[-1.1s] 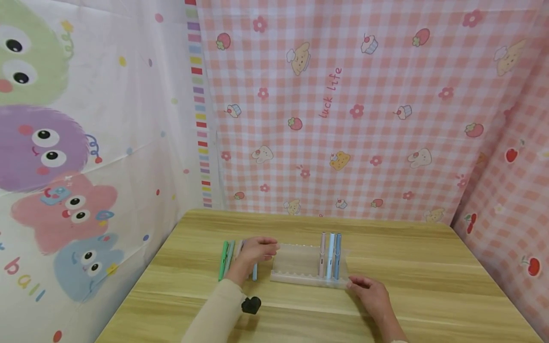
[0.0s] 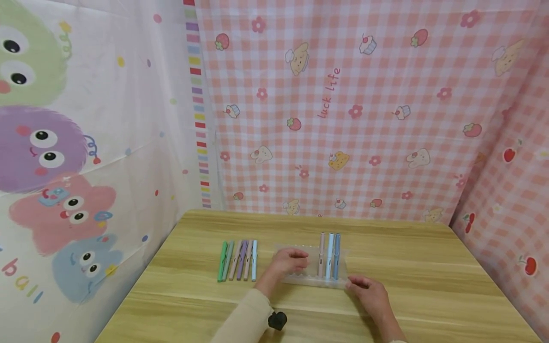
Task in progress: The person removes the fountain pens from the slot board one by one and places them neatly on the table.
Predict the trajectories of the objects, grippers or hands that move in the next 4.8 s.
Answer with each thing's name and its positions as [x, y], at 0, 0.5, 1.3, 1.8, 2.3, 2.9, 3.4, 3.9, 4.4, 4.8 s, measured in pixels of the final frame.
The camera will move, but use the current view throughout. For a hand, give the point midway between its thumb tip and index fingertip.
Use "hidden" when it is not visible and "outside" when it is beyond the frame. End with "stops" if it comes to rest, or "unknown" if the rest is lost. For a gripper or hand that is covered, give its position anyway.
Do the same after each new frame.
pale pink fountain pen: [322, 254] [322, 254] [321, 255] [321, 254] [319, 247] [306, 240] [293, 235] [274, 229] [253, 229] [235, 236]
left hand: [305, 255] [312, 257] [317, 259] [319, 257] [317, 249] [305, 239] [294, 231] [275, 226] [254, 228] [237, 234]

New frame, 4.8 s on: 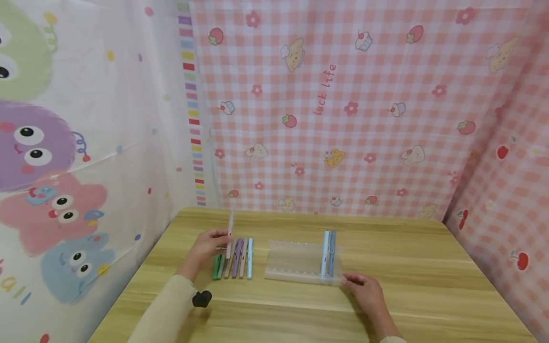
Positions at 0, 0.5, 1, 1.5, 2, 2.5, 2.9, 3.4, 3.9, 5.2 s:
pale pink fountain pen: [230, 234] [213, 243] [206, 251] [206, 255] [207, 255] [209, 258] stops
left hand: [232, 232] [217, 242] [210, 251] [210, 254] [211, 254] [212, 255] [211, 255] [211, 252] [227, 242] [298, 251]

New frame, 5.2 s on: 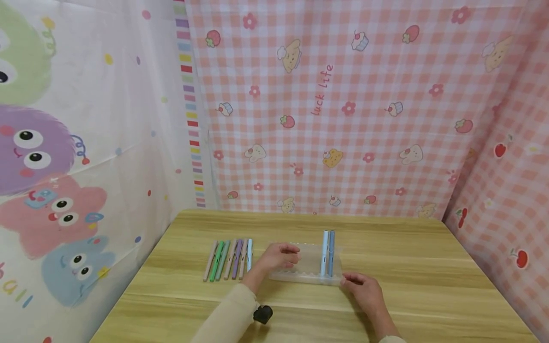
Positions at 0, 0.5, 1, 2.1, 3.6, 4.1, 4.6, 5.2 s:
light blue fountain pen: [324, 253] [324, 253] [324, 253] [325, 254] [317, 242] [310, 239] [303, 232] [293, 226]
left hand: [297, 251] [311, 255] [320, 258] [322, 258] [314, 243] [308, 239] [301, 233] [291, 227]

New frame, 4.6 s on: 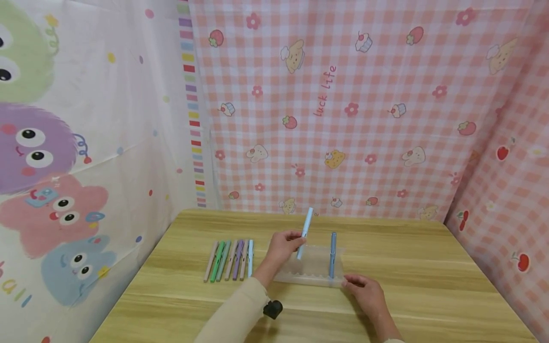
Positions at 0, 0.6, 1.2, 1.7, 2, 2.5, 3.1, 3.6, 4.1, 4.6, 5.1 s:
light blue fountain pen: [305, 233] [295, 227] [283, 224] [275, 224] [270, 224] [259, 225] [249, 227] [239, 232] [225, 236] [211, 239] [203, 245]
left hand: [303, 234] [293, 228] [282, 225] [274, 224] [269, 224] [259, 225] [248, 228] [239, 232] [226, 235] [213, 239] [206, 245]

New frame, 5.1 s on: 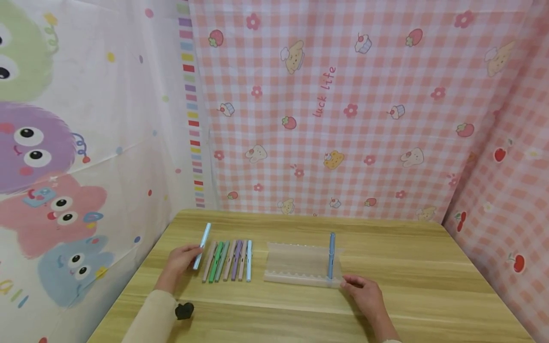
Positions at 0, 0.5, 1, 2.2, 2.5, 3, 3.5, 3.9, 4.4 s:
light blue fountain pen: [202, 246] [201, 252] [200, 258] [203, 261] stops
left hand: [204, 245] [202, 251] [202, 254] [204, 258] [203, 257] [206, 251] [223, 244] [242, 243] [270, 247]

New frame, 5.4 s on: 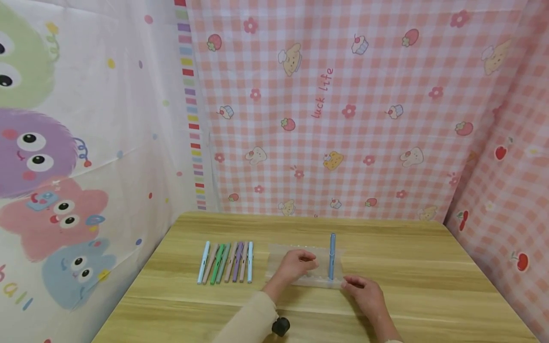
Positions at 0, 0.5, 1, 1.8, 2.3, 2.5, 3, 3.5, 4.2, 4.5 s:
darker blue fountain pen: [332, 256] [332, 256] [333, 256] [331, 255] [328, 251] [325, 248] [317, 244] [309, 240] [300, 237] [295, 235]
left hand: [313, 257] [323, 258] [328, 260] [328, 259] [325, 253] [322, 251] [314, 247] [307, 244] [298, 241] [293, 238]

